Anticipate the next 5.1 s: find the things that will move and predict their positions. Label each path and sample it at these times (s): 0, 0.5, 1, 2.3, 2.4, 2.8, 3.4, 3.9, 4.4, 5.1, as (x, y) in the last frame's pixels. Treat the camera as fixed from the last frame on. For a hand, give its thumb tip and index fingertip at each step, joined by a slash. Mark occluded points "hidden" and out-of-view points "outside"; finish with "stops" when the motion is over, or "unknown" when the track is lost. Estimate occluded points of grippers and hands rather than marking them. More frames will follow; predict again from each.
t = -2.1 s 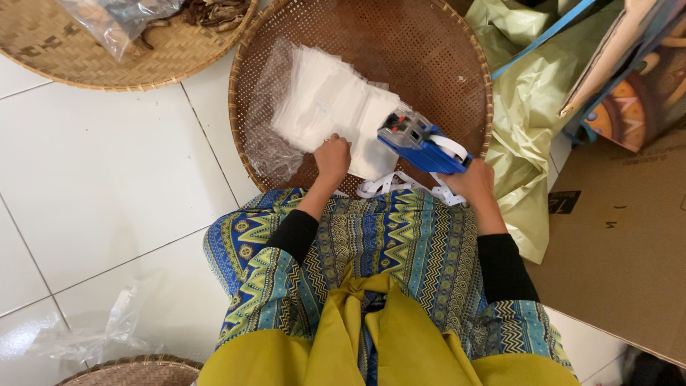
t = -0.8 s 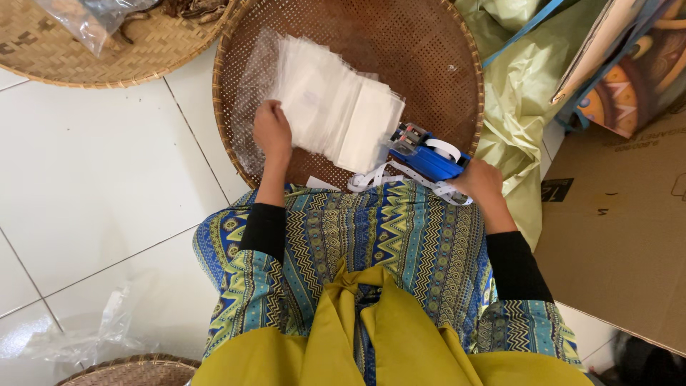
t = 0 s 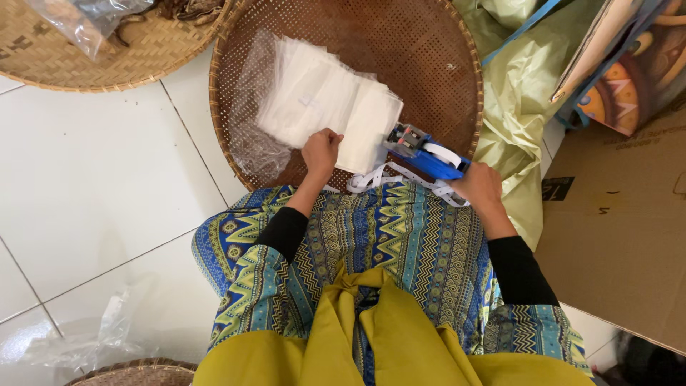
blue price label gun: (427, 152) (399, 135) (422, 152) (409, 134) (402, 132) (421, 143) (423, 152) (425, 152) (426, 153) (398, 135)
small clear plastic bag: (368, 129) (368, 129) (356, 120) (310, 104) (310, 104) (310, 104) (310, 104) hidden hidden hidden
small clear plastic bag: hidden hidden hidden (366, 126) (366, 126) (366, 126) (366, 127) (325, 109) (311, 104) (311, 104)
left hand: (342, 136)/(335, 141) (342, 138)/(335, 141) (334, 124)/(328, 130) (342, 135)/(334, 140) (342, 135)/(334, 140) (341, 135)/(333, 140) (341, 132)/(335, 139) (304, 106)/(303, 111) (351, 146)/(334, 138) (343, 140)/(335, 143)
right hand: (442, 185)/(464, 175) (420, 164)/(438, 155) (443, 182)/(464, 171) (426, 162)/(436, 146) (424, 160)/(434, 146) (445, 174)/(463, 164) (441, 181)/(462, 172) (443, 184)/(463, 173) (445, 182)/(465, 173) (421, 166)/(436, 156)

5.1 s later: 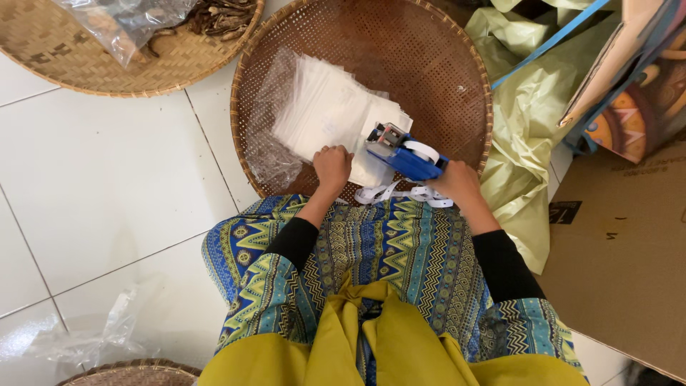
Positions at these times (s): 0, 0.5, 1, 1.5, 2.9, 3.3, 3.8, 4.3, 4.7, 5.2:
blue price label gun: (406, 152) (435, 168) (431, 167) (432, 168) (436, 172) (432, 172) (433, 171) (423, 156) (408, 148) (435, 167)
small clear plastic bag: (375, 142) (375, 142) (326, 112) (324, 118) (324, 118) hidden hidden hidden hidden hidden
small clear plastic bag: hidden hidden (375, 143) (375, 143) (376, 142) (336, 124) (321, 116) (321, 116) (321, 116) hidden
small clear plastic bag: hidden hidden hidden hidden hidden (373, 143) (373, 143) (373, 143) (373, 143) (360, 130)
left hand: (352, 155)/(344, 157) (346, 141)/(342, 145) (318, 123)/(300, 113) (353, 153)/(343, 156) (351, 147)/(345, 151) (314, 122)/(311, 124) (363, 159)/(341, 148) (352, 155)/(342, 157) (350, 154)/(341, 157) (345, 143)/(334, 146)
right hand: (428, 184)/(444, 175) (457, 199)/(473, 189) (451, 200)/(467, 190) (450, 201)/(468, 191) (456, 202)/(475, 192) (451, 202)/(470, 195) (450, 201)/(469, 194) (436, 188)/(450, 172) (429, 180)/(450, 171) (453, 199)/(472, 188)

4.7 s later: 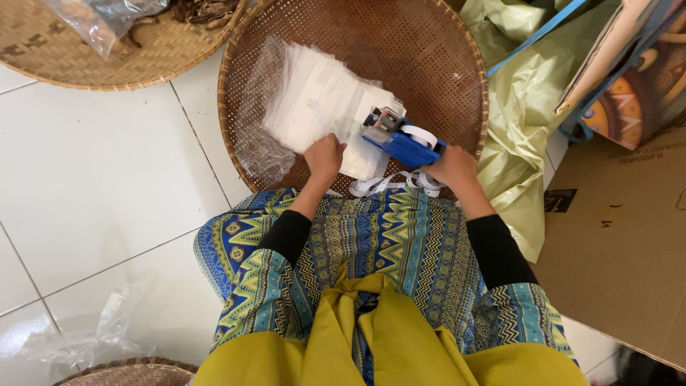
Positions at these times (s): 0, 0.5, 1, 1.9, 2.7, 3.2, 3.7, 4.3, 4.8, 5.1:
blue price label gun: (403, 138) (431, 157) (428, 155) (422, 147) (434, 153) stops
small clear plastic bag: (364, 134) (353, 120) (314, 102) (314, 102) (314, 102) (314, 102) hidden hidden hidden hidden
small clear plastic bag: hidden hidden (369, 132) (369, 132) (371, 132) (371, 132) (309, 107) (308, 105) (311, 104) (315, 105)
left hand: (345, 145)/(335, 148) (339, 134)/(328, 137) (347, 139)/(328, 132) (342, 140)/(335, 146) (345, 143)/(338, 143) (344, 137)/(341, 139) (278, 108)/(272, 114) (275, 107)/(274, 114) (279, 104)/(270, 95) (360, 147)/(352, 132)
right hand: (424, 170)/(445, 161) (448, 189)/(468, 177) (446, 189)/(467, 179) (436, 176)/(449, 160) (457, 184)/(473, 173) (450, 185)/(469, 176) stops

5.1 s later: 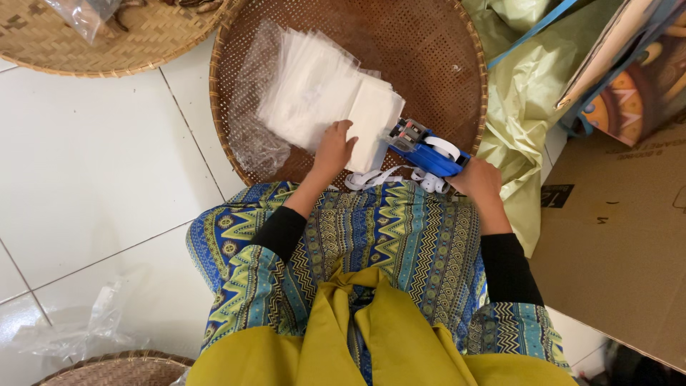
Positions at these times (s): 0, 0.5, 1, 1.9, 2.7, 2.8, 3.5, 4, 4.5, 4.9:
blue price label gun: (428, 148) (426, 149) (420, 131) (432, 153) (432, 155) (431, 154) (396, 128) (432, 150) stops
small clear plastic bag: (370, 125) (370, 125) (370, 125) (350, 106) (310, 89) (310, 89) (310, 89) (310, 89) hidden hidden
small clear plastic bag: hidden hidden hidden hidden (370, 123) (370, 123) (370, 123) (371, 122) (314, 100) (308, 90)
left hand: (357, 138)/(349, 123) (344, 135)/(333, 138) (342, 128)/(333, 129) (329, 111)/(327, 114) (357, 147)/(337, 135) (351, 141)/(335, 137) (347, 136)/(335, 137) (347, 134)/(337, 135) (286, 99)/(281, 102) (357, 129)/(348, 114)
right hand: (446, 181)/(464, 169) (446, 180)/(463, 168) (433, 160)/(447, 147) (446, 185)/(467, 177) (447, 187)/(466, 179) (447, 187)/(468, 180) (418, 158)/(427, 143) (451, 182)/(468, 167) (446, 182)/(464, 171) (444, 184)/(462, 172)

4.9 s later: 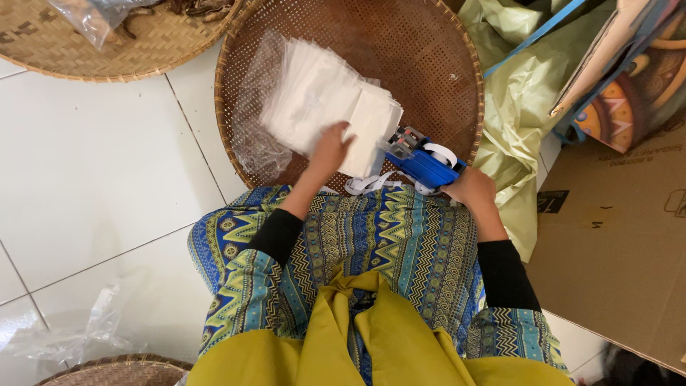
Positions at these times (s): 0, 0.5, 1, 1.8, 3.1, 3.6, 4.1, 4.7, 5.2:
blue price label gun: (424, 158) (425, 159) (424, 159) (407, 135) (424, 162) (423, 163) (423, 163) (399, 140) (421, 161)
small clear plastic bag: (369, 132) (369, 132) (369, 132) (369, 132) (308, 98) stops
left hand: (355, 137)/(347, 122) (354, 149)/(338, 121) (358, 152)/(342, 122) (347, 142)/(334, 144) (284, 96)/(277, 93) (354, 152)/(336, 142) (340, 136)/(334, 143) stops
right hand: (442, 192)/(459, 180) (442, 192)/(459, 181) (443, 192)/(460, 181) (425, 165)/(437, 152) (444, 192)/(459, 180) (442, 192)/(456, 179) (442, 192)/(458, 183) (419, 170)/(432, 158) (441, 194)/(458, 186)

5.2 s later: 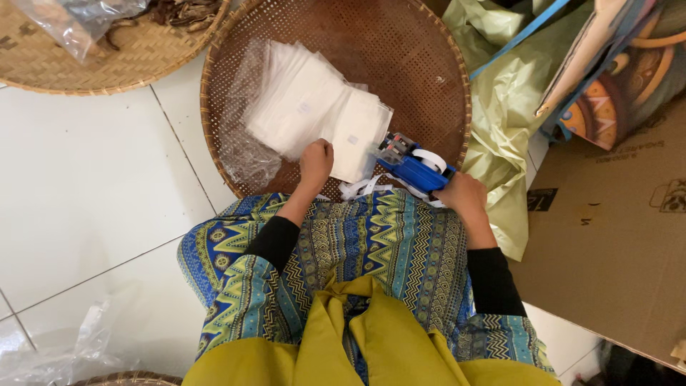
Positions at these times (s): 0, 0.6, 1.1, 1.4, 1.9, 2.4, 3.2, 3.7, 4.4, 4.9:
blue price label gun: (413, 163) (408, 170) (404, 171) (403, 173) (407, 164) (377, 156) (401, 174) (401, 174) (379, 154) (407, 170)
small clear plastic bag: (356, 136) (326, 128) (296, 111) (292, 112) (292, 112) (292, 112) hidden hidden hidden hidden
small clear plastic bag: hidden hidden (349, 140) (349, 140) (349, 140) (349, 140) (291, 113) (292, 114) (292, 114) hidden
small clear plastic bag: hidden hidden hidden hidden hidden hidden (347, 141) (347, 141) (347, 141) (313, 119)
left hand: (330, 144)/(328, 147) (306, 125)/(307, 123) (285, 119)/(274, 114) (333, 164)/(311, 152) (320, 149)/(313, 154) (325, 151)/(317, 156) (270, 122)/(258, 112) (322, 155)/(310, 157) (326, 153)/(317, 160) (295, 129)/(292, 137)
right hand: (434, 195)/(450, 187) (429, 200)/(445, 194) (426, 199)/(442, 196) (424, 200)/(440, 197) (421, 194)/(436, 187) (396, 190)/(412, 180) (421, 196)/(432, 190) (421, 197)/(436, 194) (400, 185)/(414, 177) (425, 198)/(442, 194)

